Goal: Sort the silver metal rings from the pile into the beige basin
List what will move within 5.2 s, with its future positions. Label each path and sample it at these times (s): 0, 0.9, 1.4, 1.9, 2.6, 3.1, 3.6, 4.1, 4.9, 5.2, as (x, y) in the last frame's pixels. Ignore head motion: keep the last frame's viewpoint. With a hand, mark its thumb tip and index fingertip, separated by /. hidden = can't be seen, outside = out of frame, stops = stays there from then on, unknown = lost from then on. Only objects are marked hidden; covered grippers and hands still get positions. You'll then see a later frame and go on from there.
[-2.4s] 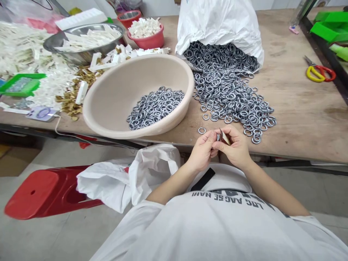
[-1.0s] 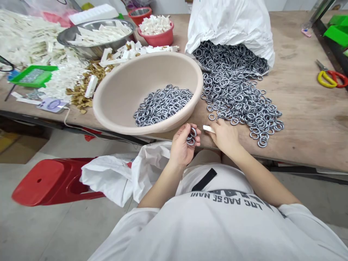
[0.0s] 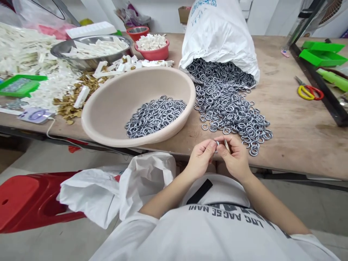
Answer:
small white-handled knife: (227, 146) (221, 147) (222, 149) (228, 130) (232, 142) (231, 142) (221, 154) (233, 134) (231, 137) (226, 147)
handful of silver rings: hidden hidden hidden (201, 148) (212, 148) (213, 157) (212, 157) (214, 163) (204, 148) (210, 157)
silver metal ring: (217, 144) (215, 146) (216, 146) (204, 140) hidden hidden hidden hidden hidden hidden
silver metal ring: hidden hidden hidden hidden (222, 145) (217, 148) (216, 147) (219, 155) hidden hidden
silver metal ring: hidden hidden hidden hidden hidden hidden hidden hidden (220, 140) (215, 147)
left hand: (215, 142)/(215, 154) (215, 142)/(213, 154) (214, 140)/(212, 153) (207, 135)/(211, 136) (221, 141)/(219, 145) (219, 141)/(216, 153) (216, 140)/(215, 151) (221, 146)/(216, 158) (216, 142)/(214, 142) (214, 143)/(214, 150)
right hand: (218, 144)/(215, 141) (219, 147)/(223, 155) (220, 152)/(224, 159) (226, 133)/(229, 132) (218, 150)/(226, 151) (224, 144)/(225, 150) (213, 157)/(222, 159) (230, 138)/(233, 149) (222, 139)/(221, 144) (218, 146)/(217, 141)

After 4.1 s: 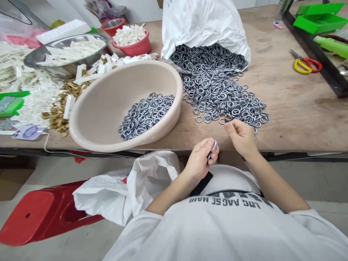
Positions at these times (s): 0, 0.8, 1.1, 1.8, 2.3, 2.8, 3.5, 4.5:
small white-handled knife: (227, 122) (225, 126) (220, 136) (214, 144) (207, 120) (213, 122) (218, 131) (207, 143)
handful of silver rings: (210, 154) (198, 140) (205, 149) (206, 150) (193, 149) (190, 144) (193, 141) (200, 152)
silver metal ring: hidden (214, 131) (209, 138) (208, 139) (195, 139) (192, 135) hidden hidden
left hand: (214, 136)/(212, 149) (210, 133)/(209, 133) (207, 134)/(208, 141) (206, 132)/(207, 144) (195, 135)/(195, 145) (189, 129)/(192, 136) (203, 133)/(204, 136) (200, 133)/(202, 142)
right hand: (223, 127)/(228, 138) (215, 129)/(216, 135) (211, 137)/(210, 132) (210, 149)/(216, 152) (203, 124)/(205, 119) (209, 125)/(210, 125) (209, 129)/(211, 136) (202, 148)/(210, 148)

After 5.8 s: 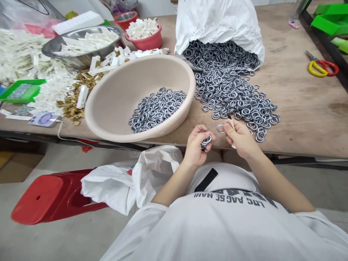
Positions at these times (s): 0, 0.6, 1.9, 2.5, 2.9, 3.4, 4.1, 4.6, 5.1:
small white-handled knife: (231, 125) (230, 132) (237, 118) (225, 126) (226, 130) (228, 132) (228, 135) (228, 134) (228, 132)
handful of silver rings: (206, 143) (217, 145) (217, 151) (208, 147) (212, 145) (215, 145) (217, 148) stops
silver metal ring: (221, 128) (220, 133) (222, 143) hidden hidden hidden hidden hidden hidden
left hand: (210, 132)/(206, 131) (219, 131)/(220, 141) (221, 136)/(217, 147) (215, 136)/(208, 141) (215, 131)/(215, 137) (218, 131)/(217, 138) (222, 134)/(221, 141) (224, 135)/(225, 138) (224, 135)/(224, 141)
right hand: (225, 122)/(225, 129) (223, 133)/(223, 135) (232, 120)/(232, 129) (226, 127)/(223, 121) (222, 134)/(221, 127) (221, 135)/(220, 126) (221, 138)/(218, 128) (220, 137)/(219, 135) (221, 134)/(222, 138)

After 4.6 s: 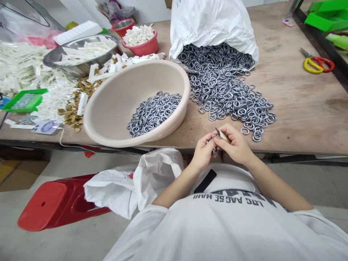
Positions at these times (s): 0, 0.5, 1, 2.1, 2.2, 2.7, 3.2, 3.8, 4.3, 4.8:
small white-handled knife: (223, 136) (223, 134) (222, 135) (228, 139) (227, 140) (231, 137) (227, 145) (225, 150) (226, 150) (231, 141)
handful of silver rings: (214, 150) (214, 150) (213, 151) (215, 152) (215, 152) (215, 151) (210, 147) (207, 148) (208, 148) (212, 150)
silver metal ring: (216, 136) (216, 135) (216, 135) (219, 139) (220, 139) (222, 138) (218, 142) (218, 145) (219, 146) (224, 151)
left hand: (219, 136)/(221, 140) (219, 137)/(220, 143) (219, 137)/(219, 143) (221, 139)/(219, 145) (222, 140)/(220, 145) (224, 140)/(221, 147) (220, 138)/(218, 146) (219, 142)/(218, 149) (220, 144)/(219, 150) (226, 150)/(221, 156)
right hand: (215, 139)/(215, 137) (216, 136)/(217, 139) (215, 136)/(216, 140) (216, 144)/(217, 138) (216, 146)/(218, 138) (220, 143)/(221, 139) (223, 148)/(230, 150) (221, 154)/(233, 159) (221, 155)/(234, 159) (228, 144)/(237, 152)

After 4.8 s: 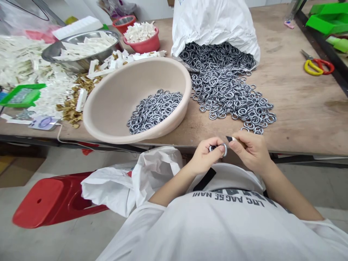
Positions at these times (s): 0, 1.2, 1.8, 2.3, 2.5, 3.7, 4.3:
small white-handled knife: (232, 139) (227, 149) (232, 146) (235, 132) (238, 127) (233, 127) (258, 123)
handful of silver rings: (213, 149) (208, 146) (212, 148) (205, 145) (154, 113) hidden hidden
silver metal ring: (224, 149) (218, 145) (224, 146) (216, 145) (167, 105) hidden hidden
left hand: (227, 148)/(221, 154) (220, 142)/(217, 148) (224, 147)/(220, 153) (215, 142)/(214, 148) (168, 105)/(172, 111) (183, 112)/(183, 105) (245, 129)/(244, 110)
right hand: (229, 143)/(238, 150) (223, 154)/(237, 160) (221, 151)/(221, 141) (225, 133)/(226, 139) (231, 127)/(233, 133) (228, 129)/(228, 133) (252, 121)/(246, 123)

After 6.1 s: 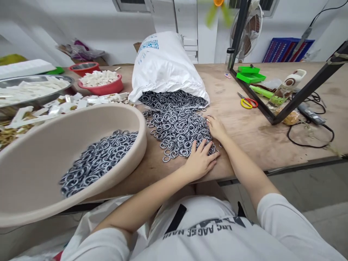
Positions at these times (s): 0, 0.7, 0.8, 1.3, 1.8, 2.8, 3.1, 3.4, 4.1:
small white-handled knife: hidden hidden hidden hidden (200, 120) (192, 131) (192, 132) (189, 131) (190, 157)
silver metal ring: hidden hidden hidden hidden hidden (185, 132) (185, 131) (184, 132) (182, 159)
pile of silver rings: (181, 130) (179, 129) (179, 129) (179, 128) (172, 124) stops
left hand: (217, 162)/(220, 153) (207, 155)/(209, 148) (206, 154)/(209, 149) (198, 148)/(206, 146) (193, 137)/(191, 135) (184, 127)/(184, 132) (182, 127)/(184, 136) (181, 127)/(187, 137) (180, 153)/(183, 164)
right hand: (208, 121)/(205, 117) (204, 125)/(200, 121) (204, 124)/(201, 119) (203, 123)/(200, 118) (197, 122)/(194, 119) (184, 133)/(188, 132) (185, 133)/(183, 128) (183, 135)/(181, 130) (182, 156)/(182, 159)

